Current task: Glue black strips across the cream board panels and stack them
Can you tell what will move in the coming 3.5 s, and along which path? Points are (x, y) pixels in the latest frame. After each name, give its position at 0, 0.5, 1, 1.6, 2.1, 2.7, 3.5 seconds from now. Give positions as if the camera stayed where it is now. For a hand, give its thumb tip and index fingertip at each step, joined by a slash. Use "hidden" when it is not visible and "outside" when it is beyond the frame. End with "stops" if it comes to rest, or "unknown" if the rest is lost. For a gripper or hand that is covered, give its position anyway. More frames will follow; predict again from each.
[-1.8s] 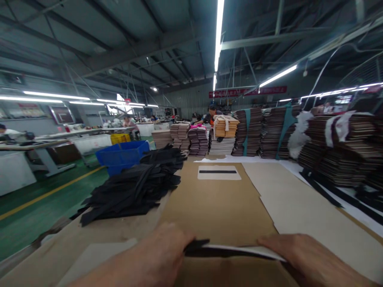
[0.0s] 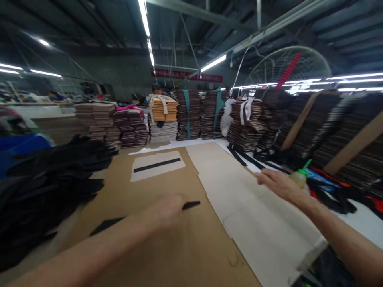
cream board panel: (275, 238) (272, 249) outside outside stops
bunch of black strips: (153, 215) outside outside outside outside outside outside
left hand: (179, 208)/(184, 212) outside outside outside outside outside outside
right hand: (256, 174)/(258, 183) (310, 241)/(299, 228) outside outside outside outside (213, 277)/(209, 277)

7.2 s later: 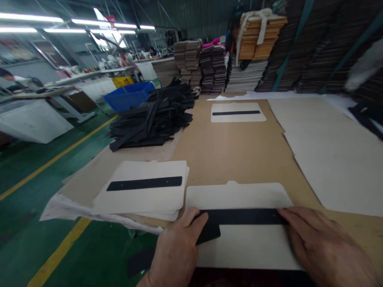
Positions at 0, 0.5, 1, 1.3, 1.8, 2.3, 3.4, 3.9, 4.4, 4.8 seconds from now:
cream board panel: (239, 226) (238, 225) (253, 175) (264, 133) (235, 115) (235, 116) (238, 115) stops
black strip: (241, 216) (236, 216) (253, 167) (267, 125) (235, 111) (234, 112) (237, 115) stops
cream board panel: (341, 177) (341, 177) (341, 177) (341, 177) (341, 177) (341, 177) (314, 216) (317, 250) stops
black strip: hidden hidden hidden hidden hidden hidden hidden hidden (318, 268) (279, 233)
bunch of black strips: (177, 247) (177, 244) (201, 178) (218, 133) (209, 118) (190, 123) (272, 235) (263, 254) (267, 250) (217, 223)
left hand: (183, 238)/(208, 213) (192, 244)/(208, 214) unknown
right hand: (298, 232)/(279, 211) (298, 240)/(274, 216) unknown

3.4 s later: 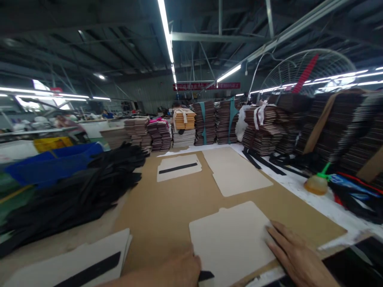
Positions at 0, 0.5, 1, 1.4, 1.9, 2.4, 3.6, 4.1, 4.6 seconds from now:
cream board panel: (232, 239) (208, 264) (208, 264) (208, 264) (208, 264) (207, 261) (211, 264) stops
black strip: hidden hidden (218, 282) (211, 270) (207, 256) (205, 257) (213, 255) stops
bunch of black strips: (203, 276) outside outside outside (158, 281) (159, 280) (166, 286) (167, 282) (170, 280)
left hand: outside/(210, 274) outside outside outside (176, 278)/(171, 282) (177, 276)/(172, 281) outside outside outside
right hand: (273, 247)/(265, 237) (216, 272)/(206, 260) (240, 269)/(242, 279) (250, 246)/(246, 238) (240, 228)/(237, 228) (240, 227)/(236, 227) (241, 234)/(241, 232) stops

